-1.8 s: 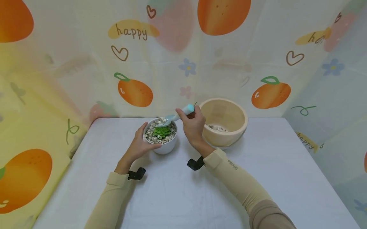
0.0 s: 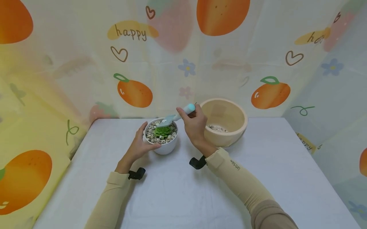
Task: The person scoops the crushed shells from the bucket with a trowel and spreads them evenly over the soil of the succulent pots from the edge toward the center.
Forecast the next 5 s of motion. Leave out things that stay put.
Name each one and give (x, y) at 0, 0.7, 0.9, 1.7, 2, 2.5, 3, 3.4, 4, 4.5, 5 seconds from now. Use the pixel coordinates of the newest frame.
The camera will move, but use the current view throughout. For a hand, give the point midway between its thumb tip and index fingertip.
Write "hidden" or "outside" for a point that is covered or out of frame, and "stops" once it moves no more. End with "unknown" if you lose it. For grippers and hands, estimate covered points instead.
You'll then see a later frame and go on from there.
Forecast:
light blue trowel: (176, 116) (176, 114) (178, 113) (185, 111) (189, 110) (198, 109) (214, 106) (227, 105) (225, 110) (222, 115) (220, 117)
right hand: (178, 110) (177, 105) (180, 105) (189, 101) (193, 100) (203, 98) (222, 94) (234, 93) (228, 97) (224, 103) (220, 107)

